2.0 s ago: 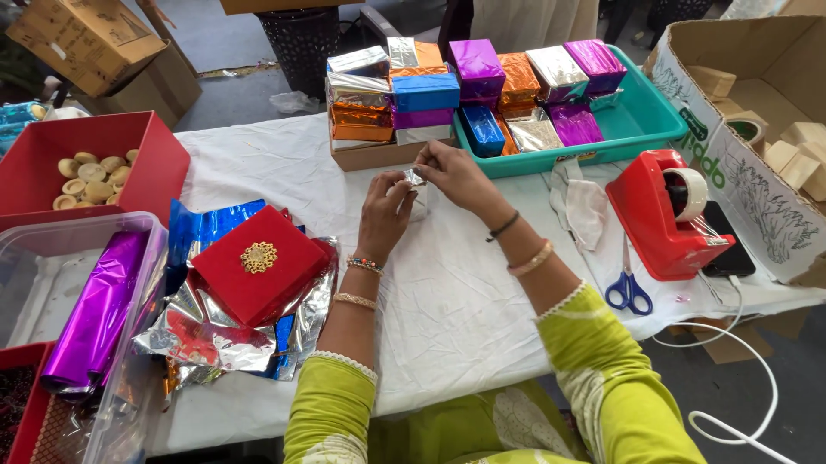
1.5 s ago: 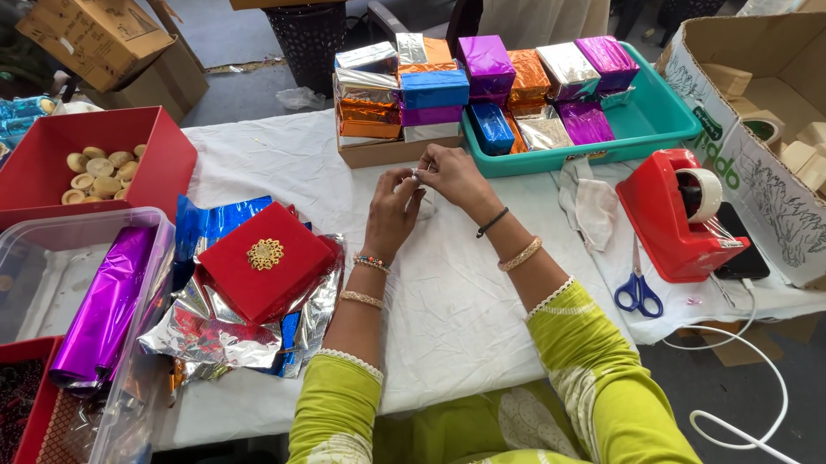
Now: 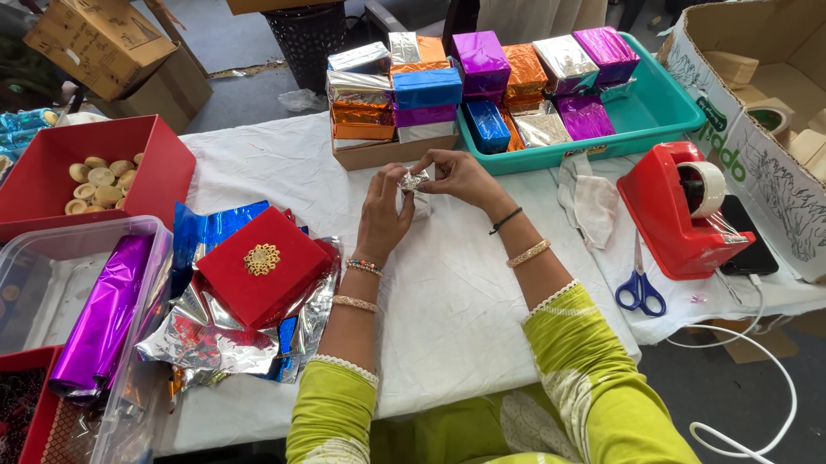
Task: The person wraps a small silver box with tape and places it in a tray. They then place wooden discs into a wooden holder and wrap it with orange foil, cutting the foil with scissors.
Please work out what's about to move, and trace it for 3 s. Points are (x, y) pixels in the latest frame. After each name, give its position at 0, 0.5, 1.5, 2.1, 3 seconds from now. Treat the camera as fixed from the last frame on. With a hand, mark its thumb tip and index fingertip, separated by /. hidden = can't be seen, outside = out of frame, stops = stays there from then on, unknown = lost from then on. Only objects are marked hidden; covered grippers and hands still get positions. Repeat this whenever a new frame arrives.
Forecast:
small silver foil-wrapped box: (413, 184) (412, 184) (410, 193) (445, 161) (512, 117)
left hand: (410, 193)/(407, 172) (418, 201)/(397, 163) (384, 184)/(379, 171) (378, 186)/(368, 172) (385, 191)/(385, 180)
right hand: (417, 189)/(415, 173) (444, 158)/(432, 161) (429, 186)/(423, 172) (471, 153)/(466, 141) (523, 118)/(534, 120)

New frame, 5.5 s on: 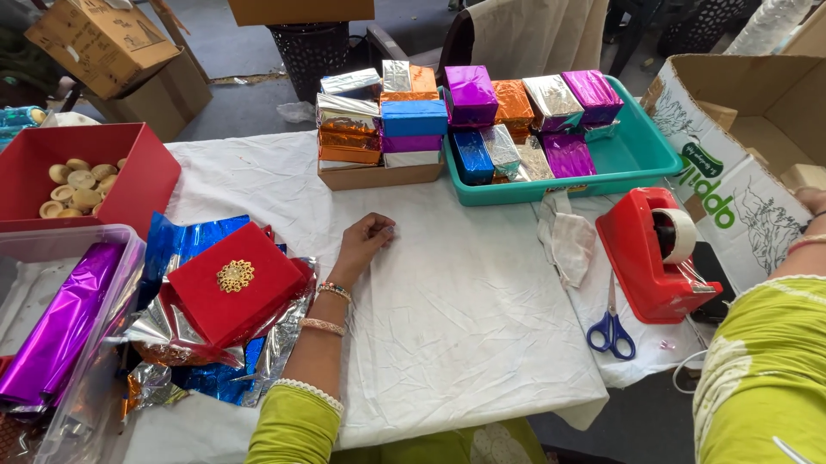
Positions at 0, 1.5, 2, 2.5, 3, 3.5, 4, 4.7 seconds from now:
wooden holder with swivel lid: hidden (812, 175) (802, 178) (796, 179) (692, 83) (442, 224) (435, 229) (446, 245)
white wiping cloth: (567, 242) (567, 242) (567, 242) (567, 242) (567, 242) (567, 242) (567, 242) (574, 227)
left hand: (390, 228)/(392, 226) (390, 231)/(393, 227) (390, 230)/(393, 227) (396, 228)/(398, 225) (398, 224)/(399, 221) (438, 242)/(417, 191) (439, 255)/(419, 203) (436, 275)/(440, 221)

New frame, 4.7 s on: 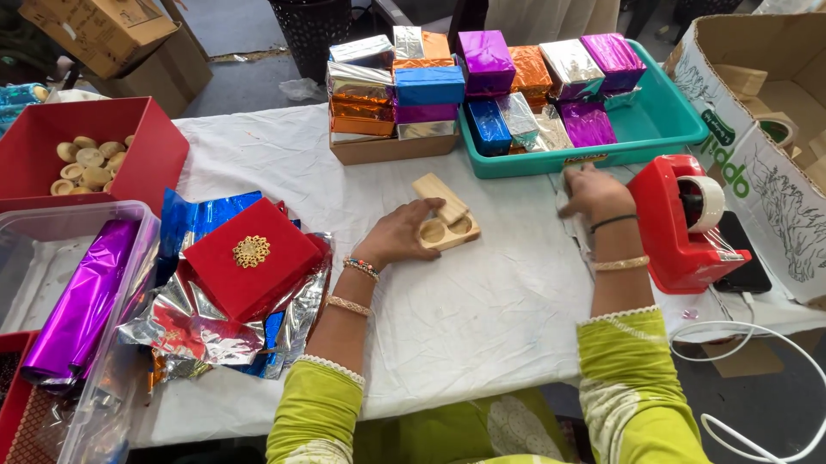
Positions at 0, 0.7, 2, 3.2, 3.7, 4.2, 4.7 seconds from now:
white wiping cloth: (577, 206) (439, 212) (454, 215) (585, 217) stops
left hand: (437, 258)/(440, 203) (436, 256)/(432, 192) (438, 250)/(427, 180) (231, 133)/(237, 120) (118, 197)/(110, 181) (119, 185)/(92, 182) (119, 174)/(84, 176)
right hand: (555, 214)/(571, 183) (458, 227)/(452, 227) (457, 197)/(467, 194) (459, 193)/(474, 187) stops

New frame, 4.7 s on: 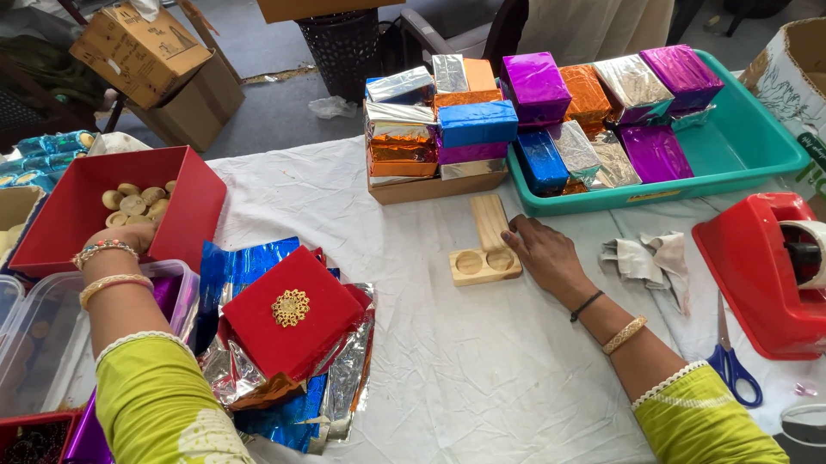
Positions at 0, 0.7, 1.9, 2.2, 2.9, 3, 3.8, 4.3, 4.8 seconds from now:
white wiping cloth: (649, 262) (649, 262) (649, 262) (627, 270) (496, 281) (495, 276) (543, 288) (502, 264) (528, 266)
small wooden disc: hidden hidden (363, 188) (447, 264) (459, 274) (466, 280) (468, 274) (470, 271) (475, 272)
small wooden disc: hidden hidden (378, 186) (468, 262) (473, 267) (479, 273) hidden hidden hidden
left hand: (156, 224)/(124, 225) (162, 236)/(129, 240) (391, 190)/(383, 174) (473, 272)/(470, 247) (477, 276)/(474, 244) (481, 281)/(480, 249) (465, 264)/(470, 257) (439, 245)/(480, 245) (472, 261)/(482, 256)
right hand: (506, 234)/(516, 231) (505, 234)/(515, 233) (510, 241)/(521, 239) (594, 270)/(608, 236) (493, 277)/(481, 261) (492, 277)/(489, 262) (531, 252)/(532, 234) (479, 289)/(483, 277) (482, 294)/(480, 279)

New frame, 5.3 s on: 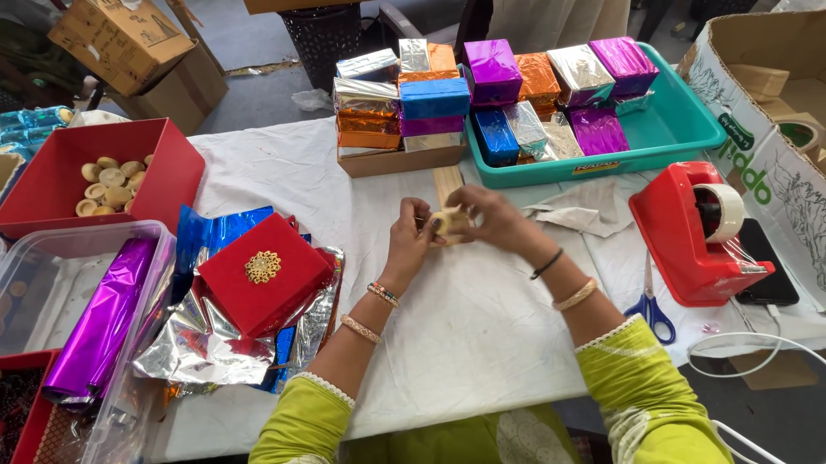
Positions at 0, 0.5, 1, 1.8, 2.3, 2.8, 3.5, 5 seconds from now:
wooden holder with swivel lid: (448, 228) (448, 228) (446, 226) (443, 229) (436, 228) (433, 234) (434, 234) (413, 251)
silver holographic foil sheet: hidden hidden hidden hidden hidden hidden (218, 355) (197, 367)
orange foil sheet with silver back: (204, 348) (204, 348) (204, 348) (204, 348) (204, 348) (204, 348) (204, 348) (235, 341)
left hand: (435, 219)/(430, 206) (428, 226)/(431, 215) (439, 243)/(436, 221) (431, 246)/(423, 203) (431, 238)/(421, 210) (326, 302)/(308, 251) (180, 369)/(185, 370) (257, 385)/(242, 365)
right hand: (449, 234)/(450, 206) (463, 217)/(464, 208) (462, 204)/(466, 197) (455, 247)/(443, 207) (448, 243)/(440, 209) (449, 242)/(441, 208) (448, 235)/(442, 207) (257, 304)/(242, 282)

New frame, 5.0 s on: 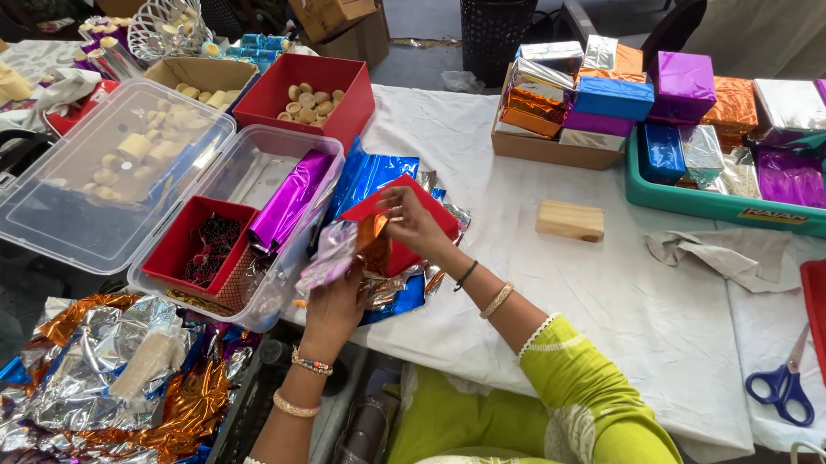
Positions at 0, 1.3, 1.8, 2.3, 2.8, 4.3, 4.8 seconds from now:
silver holographic foil sheet: (329, 255) (513, 234) (528, 237) stops
orange foil sheet with silver back: (372, 242) (353, 272) (355, 273) (356, 267) (367, 238) (475, 191) (501, 160)
red velvet box with gold ornament: (403, 224) (403, 224) (394, 223) (399, 217) (396, 212) (424, 213) (424, 213)
left hand: (363, 292)/(357, 270) (331, 274)/(331, 267) (326, 280)/(325, 268) (326, 269)/(329, 254) (328, 220)/(328, 211) (379, 262)/(366, 225) (374, 235)/(368, 194)
right hand: (388, 224)/(384, 201) (475, 249)/(478, 242) (397, 268)/(373, 225) (391, 273)/(374, 225) (396, 242)/(381, 223) (511, 148)/(514, 121) (509, 144)/(524, 101)

